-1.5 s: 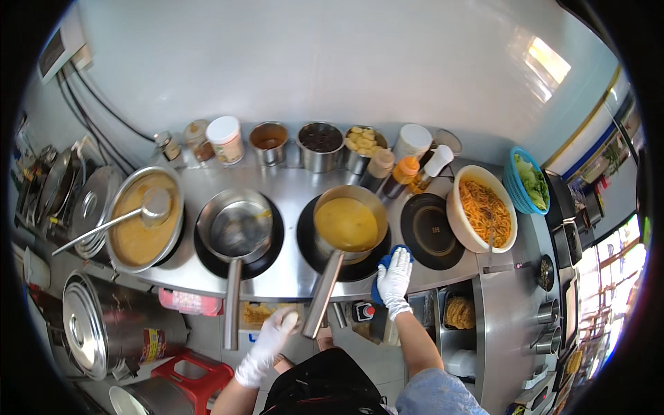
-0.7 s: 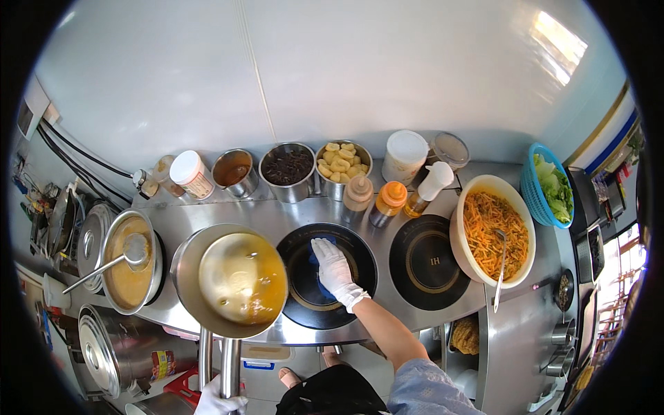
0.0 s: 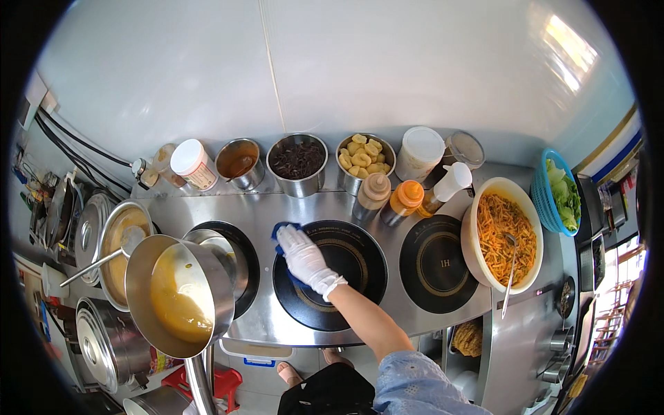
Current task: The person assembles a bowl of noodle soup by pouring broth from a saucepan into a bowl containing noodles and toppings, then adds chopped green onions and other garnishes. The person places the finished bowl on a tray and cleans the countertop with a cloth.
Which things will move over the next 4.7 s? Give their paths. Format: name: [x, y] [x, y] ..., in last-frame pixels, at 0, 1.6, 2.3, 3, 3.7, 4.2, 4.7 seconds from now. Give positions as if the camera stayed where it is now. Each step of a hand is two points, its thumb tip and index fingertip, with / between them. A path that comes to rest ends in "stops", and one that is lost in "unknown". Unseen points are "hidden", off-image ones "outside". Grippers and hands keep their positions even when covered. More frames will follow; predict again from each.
blue cleaning cloth: [289, 249] [337, 233] [390, 293] stops
steel saucepan with yellow broth: [179, 296] [198, 283] [311, 266] [356, 293] [408, 320] [362, 331] [305, 342]
left hand: outside/[221, 404] [222, 404]/[219, 391] [314, 391]/[313, 380] [464, 402]/[460, 392] [465, 411]/[461, 399] outside/[408, 413] outside
right hand: [290, 240]/[286, 222] [317, 239]/[321, 225] [594, 318]/[597, 320] [608, 308]/[618, 305] [609, 304]/[613, 299] [608, 295]/[606, 301] [581, 318]/[574, 309]

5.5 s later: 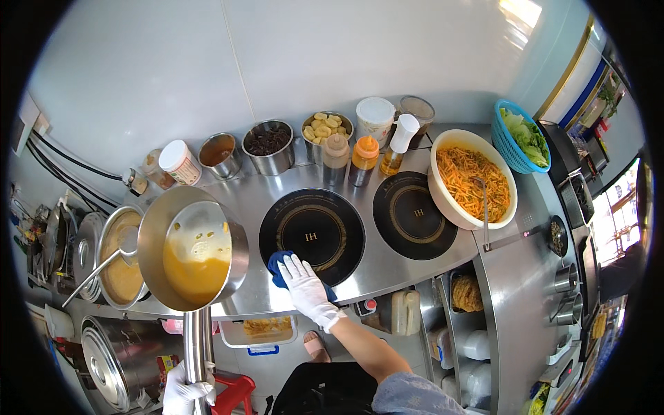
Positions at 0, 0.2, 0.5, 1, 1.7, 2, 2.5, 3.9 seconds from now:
blue cleaning cloth: [287, 271] [384, 239] [290, 271] [319, 276] [358, 237] [301, 193] [256, 226] [281, 285]
steel saucepan with yellow broth: [192, 249] [194, 237] [205, 227] [222, 216] [201, 228] [186, 226] [185, 231] [308, 220]
left hand: [214, 387]/[207, 365] [204, 377]/[203, 357] [210, 368]/[208, 351] [224, 361]/[222, 345] [223, 377]/[220, 358] [221, 379]/[213, 362] [222, 381]/[214, 366] [299, 302]/[297, 297]
right hand: [295, 281]/[289, 258] [374, 256]/[386, 234] [294, 299]/[302, 273] [324, 300]/[324, 279] [351, 241]/[366, 217] [293, 198]/[307, 174] [265, 253]/[258, 230] [297, 300]/[291, 279]

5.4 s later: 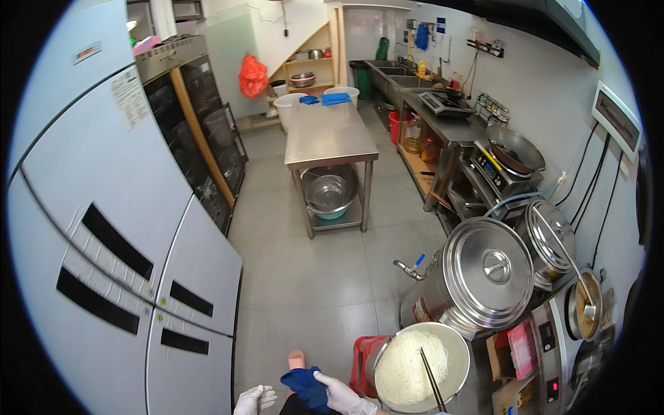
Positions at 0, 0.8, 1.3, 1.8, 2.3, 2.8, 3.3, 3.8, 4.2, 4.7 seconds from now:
blue cleaning cloth: [305, 387] [357, 248] [386, 191] [415, 158] [392, 118] [396, 89] [403, 75] [415, 88] stops
left hand: [261, 388]/[270, 389] [353, 231]/[356, 236] [374, 178]/[380, 182] [404, 152]/[408, 153] [383, 112]/[387, 114] [391, 79]/[393, 80] [404, 71]/[406, 72] [416, 86]/[417, 88] [421, 87]/[420, 89] [413, 87]/[413, 89]
right hand: [315, 371]/[294, 374] [370, 237]/[358, 240] [400, 186]/[391, 189] [421, 153]/[418, 158] [398, 115]/[392, 118] [404, 96]/[399, 97] [425, 91]/[426, 94] [435, 93]/[437, 94] [428, 93]/[431, 90] [417, 89]/[417, 90]

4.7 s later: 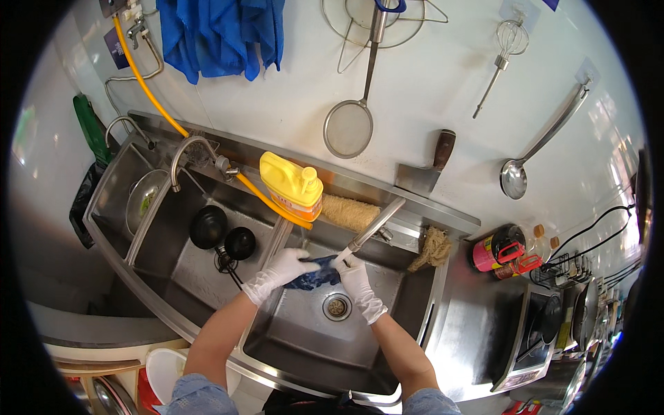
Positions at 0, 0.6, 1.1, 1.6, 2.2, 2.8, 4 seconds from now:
blue cleaning cloth: [316, 274] [327, 279] [306, 264] [320, 284] [323, 291] hidden [322, 277]
left hand: [314, 267]/[309, 261] [332, 262]/[335, 254] [296, 247]/[301, 250] [322, 263]/[325, 271] [320, 278]/[337, 282] [330, 301]/[318, 294] [316, 266]/[333, 275]
right hand: [332, 264]/[330, 262] [326, 260]/[323, 255] [321, 282]/[325, 272] [321, 298]/[316, 282] [333, 272]/[317, 268] [316, 268]/[308, 266] [386, 249]/[390, 234]

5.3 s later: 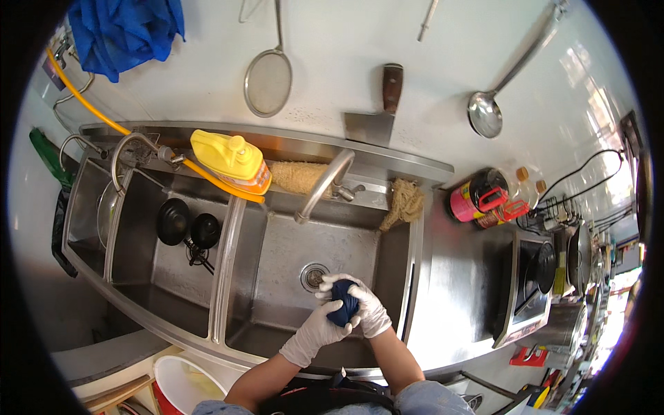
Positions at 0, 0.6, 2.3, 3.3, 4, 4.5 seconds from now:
blue cleaning cloth: [342, 301] [352, 324] [416, 332] [532, 373] [554, 364] [551, 382]
left hand: [338, 300]/[355, 303] [361, 330]/[351, 332] [411, 337]/[410, 328] [528, 367]/[525, 368] [553, 369]/[552, 370] [546, 391]/[546, 390]
right hand: [355, 286]/[327, 277] [347, 297]/[338, 293] [413, 366]/[403, 351] [537, 367]/[538, 366] [559, 361]/[557, 360] [549, 389]/[548, 391]

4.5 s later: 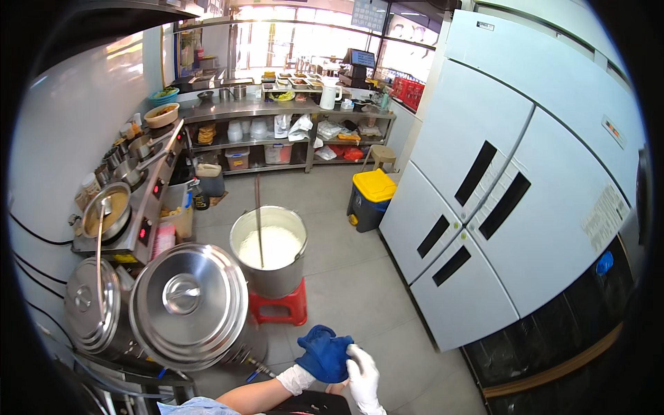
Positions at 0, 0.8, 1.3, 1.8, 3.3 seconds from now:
blue cleaning cloth: [325, 354] [361, 247] [331, 189] [287, 169] [164, 152]
left hand: [351, 363]/[350, 352] [377, 240]/[380, 231] [346, 181]/[346, 182] [282, 165]/[289, 168] [200, 173]/[192, 184]
right hand: [345, 363]/[353, 347] [378, 246]/[387, 239] [346, 186]/[344, 192] [287, 151]/[288, 157] [169, 146]/[164, 146]

